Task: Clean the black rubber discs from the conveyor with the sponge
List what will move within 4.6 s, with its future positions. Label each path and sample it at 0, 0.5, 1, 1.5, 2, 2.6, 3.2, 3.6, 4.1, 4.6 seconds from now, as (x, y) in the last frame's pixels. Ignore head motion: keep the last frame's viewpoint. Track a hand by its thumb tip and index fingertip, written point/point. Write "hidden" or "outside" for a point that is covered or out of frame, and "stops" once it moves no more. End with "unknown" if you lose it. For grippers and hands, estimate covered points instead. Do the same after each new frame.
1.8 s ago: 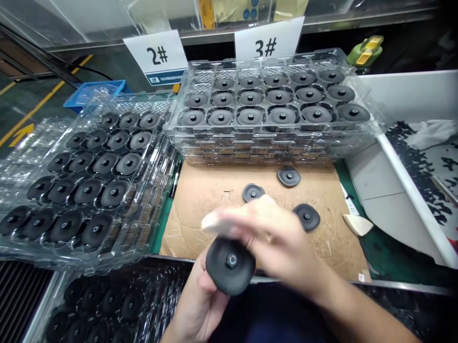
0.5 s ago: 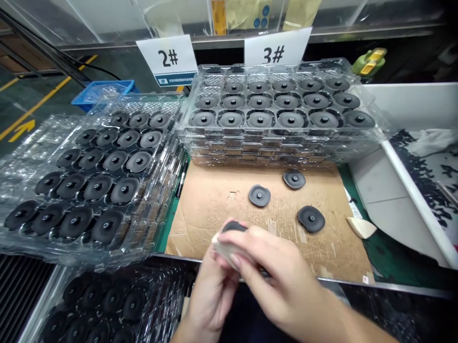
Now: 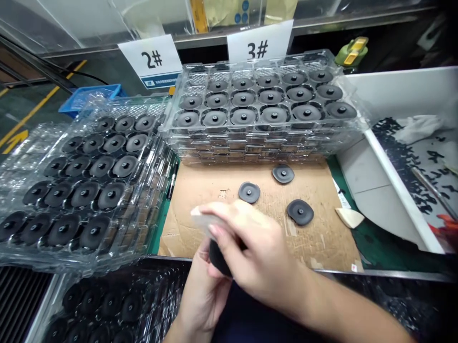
black rubber disc: (220, 257) (227, 243) (235, 241) (223, 233) (220, 251) (229, 252) (227, 265) (225, 260) (240, 288) (231, 277)
cream wedge-shaped sponge: (206, 222) (243, 271) (265, 255) (251, 239) (211, 248) (277, 241) (246, 289) (243, 270) (215, 286) (259, 246)
left hand: (216, 252)/(217, 226) (224, 249)/(218, 219) (229, 244)/(221, 215) (213, 237)/(210, 212) (219, 251)/(220, 227) (221, 255)/(221, 225) (230, 274)/(225, 236) (231, 270)/(222, 232) (250, 283)/(252, 256) (231, 282)/(236, 243)
right hand: (222, 254)/(201, 236) (265, 273)/(242, 258) (275, 260)/(253, 250) (257, 235)/(247, 231) (233, 271)/(210, 258) (274, 246)/(263, 227) (252, 290)/(227, 285) (263, 283)/(239, 271) (248, 283)/(219, 290) (266, 243)/(255, 237)

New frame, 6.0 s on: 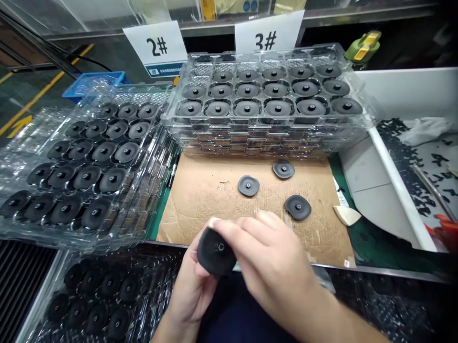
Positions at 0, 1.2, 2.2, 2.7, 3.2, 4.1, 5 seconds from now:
black rubber disc: (218, 250) (222, 266) (205, 243) (217, 250) (214, 251) (201, 246) (215, 254)
cream wedge-shaped sponge: (213, 223) (215, 248) (211, 267) (231, 234) (230, 212) (234, 237) (236, 261)
left hand: (208, 257)/(212, 226) (210, 268)/(228, 237) (202, 257)/(205, 222) (196, 264)/(210, 224) (192, 262)/(216, 225) (179, 256)/(201, 224) (203, 265)/(211, 228)
right hand: (227, 242)/(207, 227) (227, 253)/(201, 256) (212, 264)/(188, 257) (241, 246)/(220, 236) (241, 220)/(220, 216) (240, 231)/(229, 227) (241, 265)/(222, 267)

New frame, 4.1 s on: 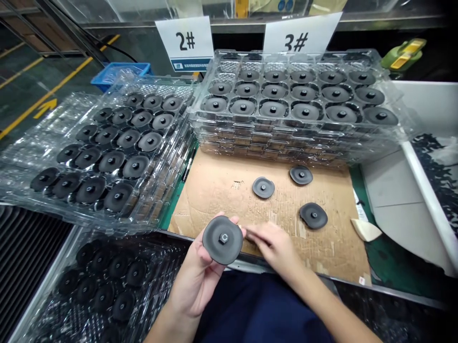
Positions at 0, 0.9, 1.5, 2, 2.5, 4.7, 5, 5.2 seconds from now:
black rubber disc: (223, 239) (237, 249) (246, 296) outside outside hidden hidden hidden
black rubber disc: hidden hidden hidden hidden hidden hidden (390, 273) (288, 281)
cream wedge-shaped sponge: (247, 235) (254, 259) (223, 252) (234, 217) stops
left hand: (204, 246)/(222, 218) (227, 258)/(232, 223) (228, 279)/(257, 276) outside unknown
right hand: (256, 230)/(245, 225) (267, 264)/(247, 263) (251, 258)/(228, 254) (253, 254)/(241, 243) (280, 309)/(268, 277) outside (332, 268)/(309, 223) (289, 299)/(254, 244)

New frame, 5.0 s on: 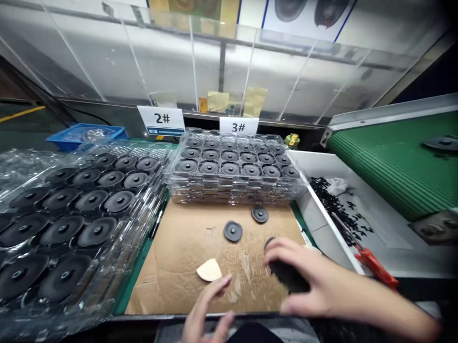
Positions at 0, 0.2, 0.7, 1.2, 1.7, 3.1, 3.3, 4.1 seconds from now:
black rubber disc: (288, 272) (246, 297) (191, 276) (147, 252) (184, 253) hidden hidden (276, 235)
cream wedge-shaped sponge: (209, 271) (209, 271) (209, 271) (202, 257) (224, 266) (222, 273) (220, 271) (228, 288)
right hand: (285, 292)/(266, 258) (258, 328)/(230, 293) (217, 295)/(209, 274) (206, 262)/(201, 251) (227, 272)/(219, 258) (237, 293)/(218, 289) (250, 280)/(229, 279) (234, 285)/(220, 269)

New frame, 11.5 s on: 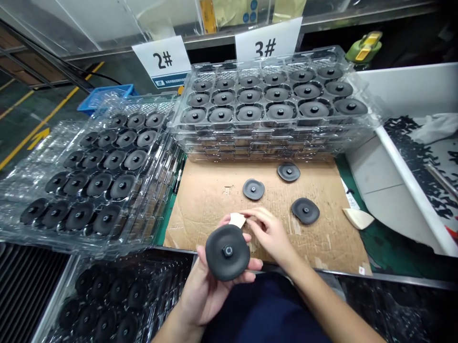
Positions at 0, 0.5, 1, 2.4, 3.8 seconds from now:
black rubber disc: (228, 252) (242, 243) (236, 280) (278, 291) (306, 279)
left hand: (203, 249)/(228, 224) (251, 266)/(211, 214) (250, 330)/(223, 216) outside/(251, 227) (323, 329)/(283, 221)
right hand: (250, 221)/(239, 216) (269, 241)/(263, 231) (255, 295)/(257, 285) (297, 309)/(311, 317) (328, 298)/(330, 293)

